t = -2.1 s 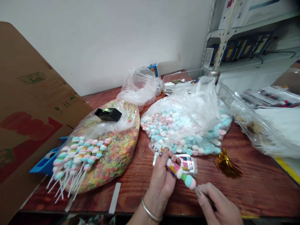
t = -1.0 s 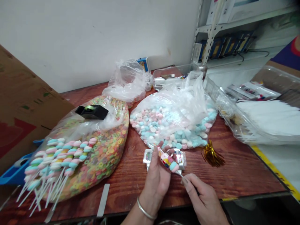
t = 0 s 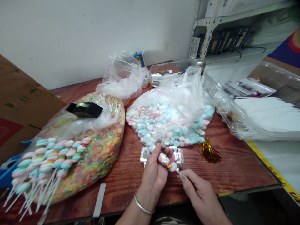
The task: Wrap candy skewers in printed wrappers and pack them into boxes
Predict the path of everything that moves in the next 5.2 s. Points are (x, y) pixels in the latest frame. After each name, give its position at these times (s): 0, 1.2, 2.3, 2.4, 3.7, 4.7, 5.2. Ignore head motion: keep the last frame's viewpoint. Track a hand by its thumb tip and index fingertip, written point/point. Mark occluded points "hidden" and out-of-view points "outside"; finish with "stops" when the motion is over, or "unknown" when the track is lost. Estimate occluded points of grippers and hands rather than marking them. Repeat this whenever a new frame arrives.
pastel marshmallow skewer: (169, 163) (174, 160) (173, 159) (173, 159) (176, 157) (179, 157) (174, 153)
clear printed candy wrapper: (164, 159) (167, 150) (169, 154) (169, 154) (166, 148) (171, 150) (167, 145)
left hand: (160, 144)/(161, 144) (166, 148)/(168, 147) (167, 147)/(166, 145) (170, 148)/(170, 147) (170, 150)/(169, 144) (178, 154)/(180, 151) (172, 147)/(179, 149)
right hand: (182, 179)/(182, 189) (188, 174)/(186, 191) (186, 179)/(181, 187) (185, 177)/(181, 185) (189, 173)/(186, 180) (188, 168)/(182, 175) (185, 173)/(180, 176)

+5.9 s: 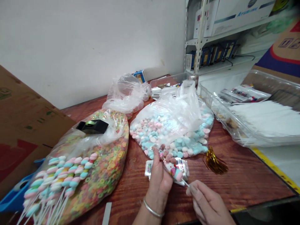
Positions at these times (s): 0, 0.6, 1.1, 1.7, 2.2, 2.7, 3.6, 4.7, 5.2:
pastel marshmallow skewer: (174, 171) (174, 172) (176, 169) (179, 168) (176, 171) (179, 169) (180, 158) (176, 155) (176, 148)
clear printed candy wrapper: (171, 167) (171, 168) (171, 165) (175, 164) (174, 166) (177, 166) (178, 156) (176, 154) (177, 147)
left hand: (156, 146)/(162, 146) (160, 147)/(163, 150) (159, 148)/(162, 146) (168, 148)/(172, 147) (167, 148)/(172, 152) (177, 155)/(181, 162) (191, 170)/(195, 162) (180, 166)/(179, 162) (175, 159)/(175, 157)
right hand: (191, 188)/(188, 200) (187, 196)/(182, 190) (190, 177)/(188, 193) (191, 182)/(188, 194) (184, 188)/(184, 199) (185, 177)/(185, 191) (193, 171)/(191, 180) (209, 154)/(209, 154) (211, 146)/(208, 150)

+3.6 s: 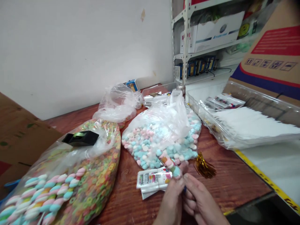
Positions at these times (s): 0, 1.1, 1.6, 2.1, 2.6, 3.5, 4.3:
pastel marshmallow skewer: (172, 166) (168, 164) (168, 156) (189, 178) (186, 164) (180, 159) (176, 156)
clear printed candy wrapper: (170, 164) (168, 162) (169, 155) (190, 177) (188, 162) (181, 156) (177, 153)
gold twist tie: hidden (199, 155) (198, 152) (181, 179) (179, 178) (175, 173) (174, 171)
left hand: (182, 178)/(186, 169) (172, 175)/(171, 171) (167, 168)/(168, 166) (174, 185)/(181, 186) (176, 175)/(179, 177) (172, 176)/(177, 172) (174, 174)/(176, 170)
right hand: (184, 179)/(184, 188) (199, 159)/(200, 160) (200, 152)/(198, 156) (193, 192)/(183, 188) (187, 185)/(184, 184) (179, 177)/(179, 172) (178, 177)/(174, 177)

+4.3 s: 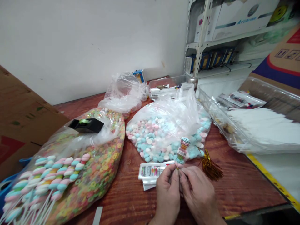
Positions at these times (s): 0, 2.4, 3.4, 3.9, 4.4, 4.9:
clear printed candy wrapper: hidden hidden (148, 174) (161, 167) (137, 189) (147, 188)
left hand: (178, 171)/(180, 166) (85, 224)/(82, 214) (149, 187)/(139, 170) (151, 186)/(149, 170) (151, 183)/(157, 177) (149, 181)/(147, 181)
right hand: (182, 175)/(179, 174) (162, 167)/(164, 169) (151, 172)/(149, 174) (164, 157)/(162, 159) (147, 191)/(139, 185) (157, 180)/(163, 191)

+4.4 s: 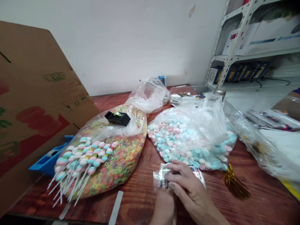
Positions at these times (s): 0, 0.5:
clear printed candy wrapper: (164, 179) (172, 181)
left hand: (175, 178)/(180, 174) (175, 175)/(171, 175)
right hand: (175, 182)/(168, 174) (182, 176)/(186, 188)

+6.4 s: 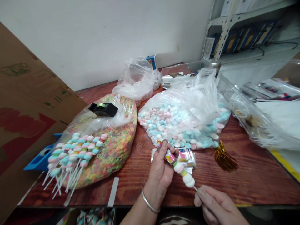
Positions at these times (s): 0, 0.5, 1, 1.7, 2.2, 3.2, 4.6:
clear printed candy wrapper: (168, 155) (169, 156) (170, 157) (174, 156) (179, 157) (174, 160) (178, 154)
pastel marshmallow skewer with white end: (181, 170) (180, 166) (181, 167) (183, 167) (185, 165) (179, 166) (183, 160)
left hand: (167, 142)/(167, 144) (170, 144)/(171, 150) (165, 143)/(173, 152) (176, 146)/(180, 149) (174, 149)/(180, 148) (166, 142)/(174, 148) (178, 151)/(179, 147)

